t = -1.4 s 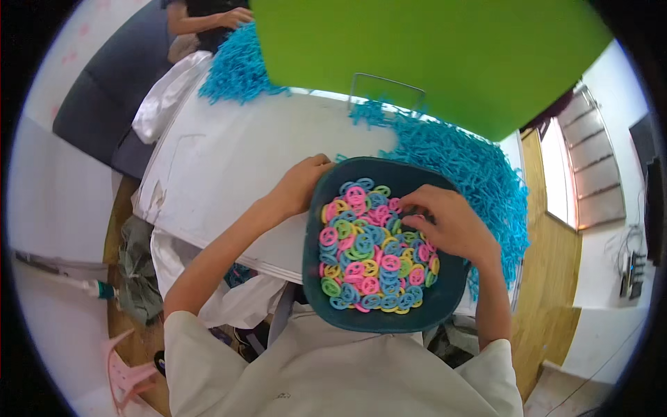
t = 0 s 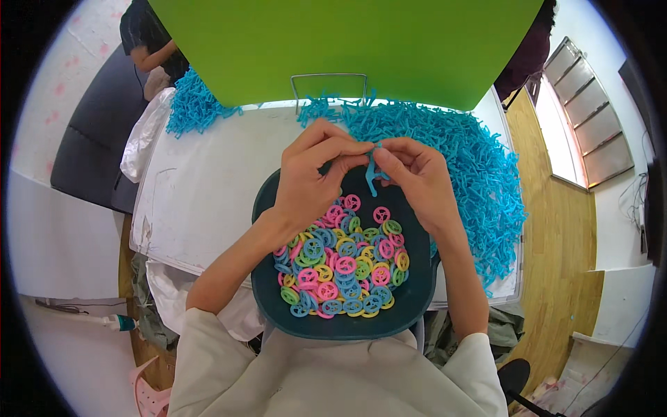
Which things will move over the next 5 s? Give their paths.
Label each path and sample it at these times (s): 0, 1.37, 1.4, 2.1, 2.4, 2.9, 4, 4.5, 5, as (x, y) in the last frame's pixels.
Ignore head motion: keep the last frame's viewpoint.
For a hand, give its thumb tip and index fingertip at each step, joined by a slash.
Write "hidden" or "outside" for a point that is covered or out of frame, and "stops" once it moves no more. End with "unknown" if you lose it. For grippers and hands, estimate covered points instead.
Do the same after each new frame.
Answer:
blue toy bicycle frame: (372, 173) (387, 138) (387, 136) (383, 147) (383, 151) (389, 150) (386, 180) (380, 192) (393, 150)
blue toy wheel: hidden (357, 134) (356, 132) (353, 149) (359, 153) (365, 155) (367, 166) (373, 203) hidden
left hand: (355, 153)/(369, 145) (355, 130)/(355, 127) (354, 127)/(354, 125) (353, 142)/(353, 144) (354, 148)/(358, 143) (356, 149)/(368, 137) (361, 156)/(371, 152) (360, 173)/(363, 160) (363, 211)/(382, 196)
right hand: (375, 153)/(369, 147) (380, 146)/(377, 122) (379, 145)/(377, 122) (370, 158)/(365, 132) (378, 161)/(382, 143) (381, 156)/(388, 148) (383, 176)/(385, 163) (384, 200)/(377, 179) (384, 160)/(387, 144)

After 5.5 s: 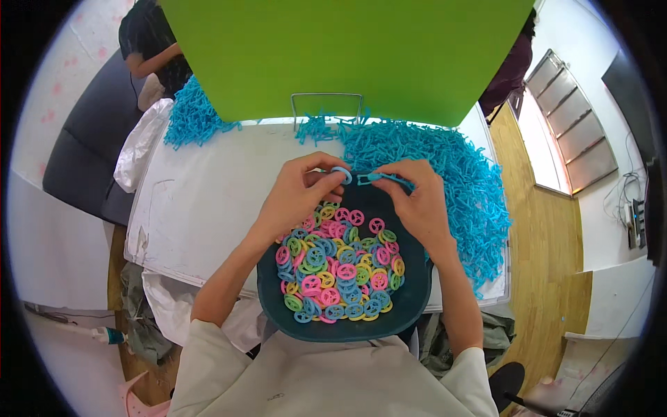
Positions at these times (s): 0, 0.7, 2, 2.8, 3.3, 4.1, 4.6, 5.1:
blue toy bicycle frame: (379, 178) (360, 183) (363, 173) (271, 173) (249, 188) (224, 207) stops
blue toy wheel: hidden hidden hidden (291, 192) (263, 205) (228, 221) stops
blue toy wheel: (341, 175) (339, 181) (341, 177) (249, 175) (232, 190) (213, 209) stops
left hand: (343, 176)/(348, 171) (334, 174)/(339, 175) (330, 182)/(338, 172) (264, 183)/(258, 157) (235, 187)/(238, 169) (333, 205)/(342, 195) (334, 166)/(345, 162) (346, 178)/(350, 174)
right hand: (380, 182)/(382, 170) (360, 190)/(363, 182) (359, 180)/(365, 176) (357, 209)/(363, 196) (420, 164)/(420, 148) (386, 162)/(370, 155) (363, 171)/(362, 167) (359, 175)/(362, 154)

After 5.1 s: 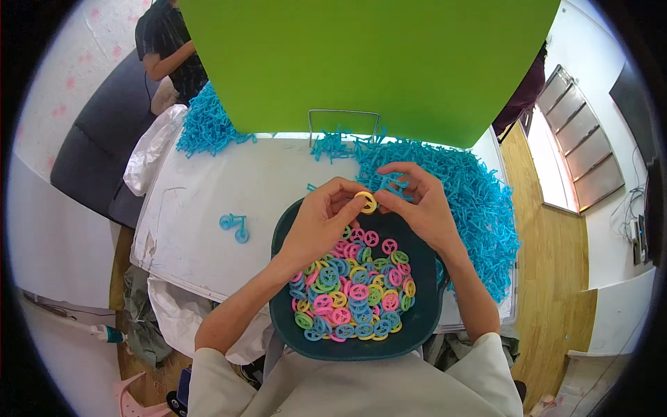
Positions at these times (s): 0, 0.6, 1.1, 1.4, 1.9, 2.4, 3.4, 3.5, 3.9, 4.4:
blue toy bicycle frame: (393, 185) (391, 190) (380, 205) (388, 188) (374, 206) (386, 192) (378, 199) (373, 209) (375, 217) (378, 214)
yellow toy wheel: (365, 202) (359, 198) (362, 191) (350, 185) (359, 196) (352, 188) (358, 194) (362, 192) (364, 193) (363, 198)
left hand: (363, 200)/(366, 196) (359, 198)/(359, 192) (361, 195)/(361, 187) (348, 182)/(351, 174) (357, 195)/(357, 191) (350, 185)/(353, 183) (353, 191)/(357, 185) (351, 188)/(359, 179) (353, 190)/(362, 180) (355, 196)/(359, 186)
right hand: (376, 197)/(379, 176) (376, 199)/(378, 193) (362, 215)/(362, 201) (378, 196)/(380, 183) (363, 214)/(366, 202) (376, 199)/(379, 190) (370, 206)/(373, 190) (371, 206)/(374, 193) (373, 206)/(371, 202) (369, 206)/(372, 203)

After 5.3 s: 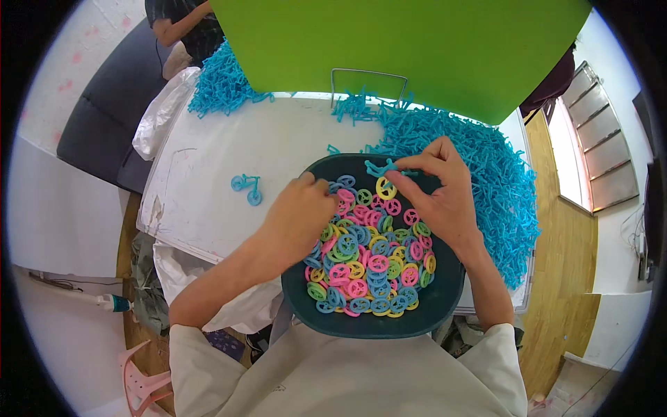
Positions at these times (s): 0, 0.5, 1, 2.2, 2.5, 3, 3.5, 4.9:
blue toy bicycle frame: (387, 169) (395, 167) (393, 176) (413, 159) (395, 165) (252, 201) stops
yellow toy wheel: (386, 188) (407, 190) hidden hidden (395, 191) (247, 220) stops
yellow toy wheel: hidden hidden (360, 172) (387, 161) (364, 158) (293, 179) (238, 197) (238, 197)
left hand: (313, 215)/(332, 200) (317, 215)/(329, 205) (358, 169)/(358, 168) (377, 161)/(388, 146) (368, 159)/(376, 148) (241, 166)/(244, 154) (360, 211)/(370, 195) (386, 140)/(392, 141)
right hand: (400, 174)/(406, 156) (393, 178)/(398, 164) (396, 182)/(395, 170) (405, 167)/(411, 157) (386, 183)/(389, 170) (443, 151)/(441, 140) (440, 165)/(435, 152) (405, 165)/(402, 145)

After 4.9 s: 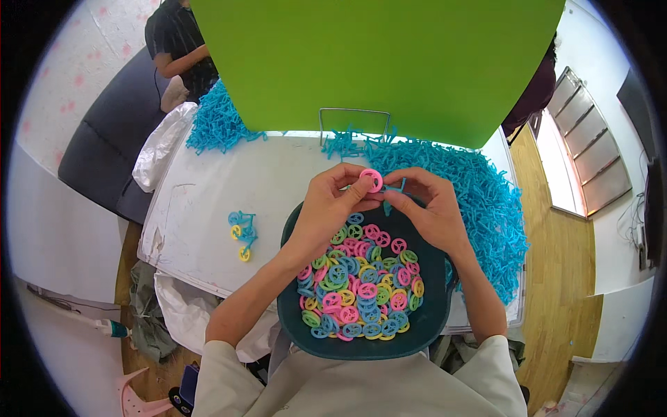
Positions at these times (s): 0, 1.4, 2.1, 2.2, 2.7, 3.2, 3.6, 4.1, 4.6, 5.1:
blue toy bicycle frame: (393, 195) (394, 212) (385, 195) (403, 192) (401, 199) (399, 201) (396, 205) (389, 199) stops
left hand: (368, 176)/(375, 177) (372, 187)/(377, 180) (363, 174)/(364, 168) (368, 176)/(368, 169) (376, 182)/(382, 172) (374, 187)/(379, 183) (369, 191)/(376, 186) (368, 184)/(375, 175) stops
right hand: (387, 199)/(384, 180) (388, 194)/(382, 189) (379, 205)/(386, 180) (387, 196)/(393, 180) (395, 191)/(398, 185) (390, 195)/(396, 190) (387, 193)/(390, 195) (388, 195)/(387, 185) (390, 194)/(384, 185) (390, 190)/(390, 183)

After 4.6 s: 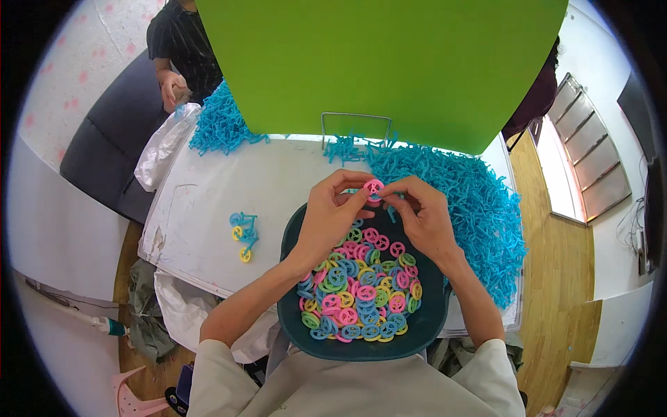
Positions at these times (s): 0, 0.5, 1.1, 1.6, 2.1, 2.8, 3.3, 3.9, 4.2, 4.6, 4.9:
pink toy wheel: (373, 191) (376, 192) (373, 199) (373, 199) (374, 201) hidden hidden hidden hidden hidden (399, 218)
left hand: (371, 187)/(374, 175) (372, 188)/(377, 180) (369, 194)/(372, 188) (367, 191)/(372, 187) (367, 191)/(375, 191) (367, 202)/(376, 197) (364, 233)/(375, 222) (363, 195)/(364, 195) (359, 194)/(363, 194) (359, 196)/(366, 193) (360, 199)/(378, 181)
right hand: (390, 198)/(384, 189) (390, 194)/(390, 187) (386, 202)/(389, 200) (389, 206)/(390, 199) (392, 202)/(392, 196) (382, 212)/(381, 190) (386, 202)/(390, 192) (384, 210)/(389, 197) (382, 211)/(387, 202) (384, 209)/(387, 203) (389, 201)/(387, 202)

